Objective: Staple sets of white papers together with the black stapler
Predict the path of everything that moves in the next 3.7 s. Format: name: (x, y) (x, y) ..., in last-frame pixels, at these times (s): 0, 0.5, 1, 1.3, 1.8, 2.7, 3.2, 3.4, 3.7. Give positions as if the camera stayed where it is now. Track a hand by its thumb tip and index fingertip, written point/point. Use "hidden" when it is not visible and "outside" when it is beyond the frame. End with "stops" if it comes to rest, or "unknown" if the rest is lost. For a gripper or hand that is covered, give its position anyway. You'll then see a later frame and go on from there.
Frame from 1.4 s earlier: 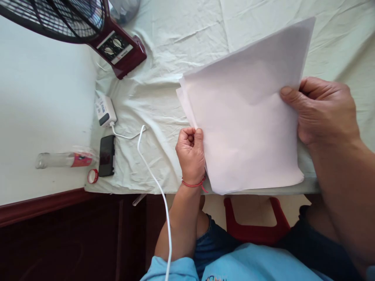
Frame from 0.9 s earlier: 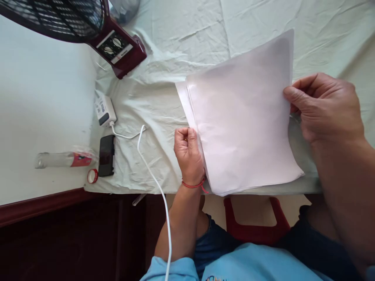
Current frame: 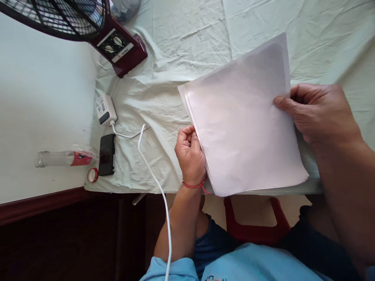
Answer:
stack of white papers: (243, 125) (246, 121) (243, 121) (243, 123) (243, 125) (236, 127) (233, 127) (233, 124) (235, 116)
left hand: (196, 128)/(196, 129) (192, 127)/(193, 127) (198, 126)/(205, 138) (196, 126)/(204, 140) (193, 126)/(203, 140) (198, 127)/(202, 140) (196, 126)/(201, 138) (195, 125)/(199, 135) (202, 126)/(207, 128)
right hand: (273, 102)/(275, 106) (277, 99)/(282, 106) (275, 99)/(276, 105) (277, 89)/(283, 91) (275, 91)/(285, 95) (272, 101)/(272, 100) (269, 104)/(271, 93) (265, 108)/(262, 108) (268, 106)/(268, 101)

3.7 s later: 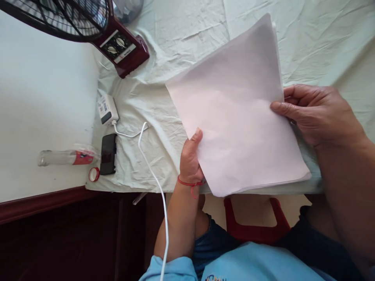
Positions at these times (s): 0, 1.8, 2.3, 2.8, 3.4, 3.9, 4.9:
stack of white papers: (236, 116) (239, 123) (252, 163) (244, 125) (263, 163) (263, 135) (269, 158)
left hand: (203, 126)/(208, 128) (200, 145)/(186, 134) (203, 153)/(204, 145) (205, 142)/(203, 132) (227, 161)/(216, 171) (212, 137)/(209, 142) (212, 135)/(214, 139)
right hand: (268, 106)/(268, 101) (293, 121)/(307, 117) (302, 129)/(284, 123) (295, 100)/(296, 97) (277, 135)/(275, 125) (285, 117)/(286, 111) (287, 122)/(292, 123)

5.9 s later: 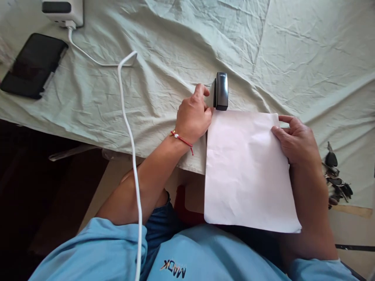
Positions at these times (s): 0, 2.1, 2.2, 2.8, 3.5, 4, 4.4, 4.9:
stack of white papers: (248, 169) (241, 120) (241, 122) (244, 121) stops
left hand: (209, 111)/(215, 95) (209, 111)/(198, 116) (210, 112)/(198, 116) (199, 107)/(196, 101) (207, 111)/(203, 113) (201, 105)/(196, 101) (205, 103)/(208, 109) (210, 108)/(208, 111)
right hand: (267, 130)/(272, 120) (267, 120)/(270, 113) (266, 120)/(271, 113) (270, 118)/(279, 110) (270, 116)/(278, 108) (276, 114)/(284, 114) (277, 113)/(284, 113) (277, 114)/(285, 110)

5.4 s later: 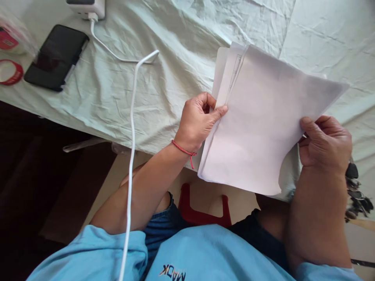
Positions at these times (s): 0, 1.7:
left hand: (228, 109)/(213, 113) (241, 98)/(225, 105)
right hand: (300, 121)/(310, 121) (307, 116)/(318, 118)

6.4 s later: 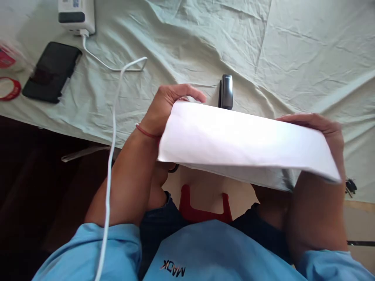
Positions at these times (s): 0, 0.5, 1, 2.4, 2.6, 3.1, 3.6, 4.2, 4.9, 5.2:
stack of white papers: (246, 139) (247, 128) (248, 118) (251, 162) (249, 162) (252, 163) (254, 161) (269, 167) (257, 129) (253, 119)

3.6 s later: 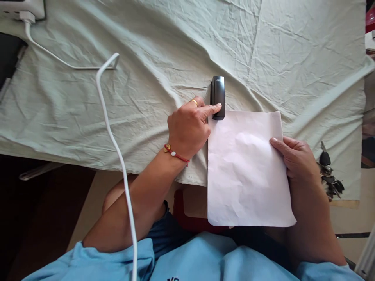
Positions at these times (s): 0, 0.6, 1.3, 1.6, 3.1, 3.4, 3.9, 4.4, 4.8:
stack of white papers: (248, 169) (265, 176) (252, 137) (248, 127) (253, 127) (255, 127) (251, 128) stops
left hand: (204, 116)/(220, 109) (207, 108)/(213, 93) (217, 123)/(212, 133) (214, 119)/(211, 127) (208, 117)/(208, 117) (209, 118)/(216, 117) (218, 123)/(211, 126) (214, 120)/(205, 114) (208, 122)/(209, 119)
right hand: (267, 139)/(267, 143) (283, 147)/(285, 147) (284, 126)/(285, 125) (282, 126)/(282, 123) (287, 127)/(293, 128) (288, 128)/(295, 129) (285, 129)/(289, 128) (280, 129)/(287, 127) (281, 129)/(289, 127)

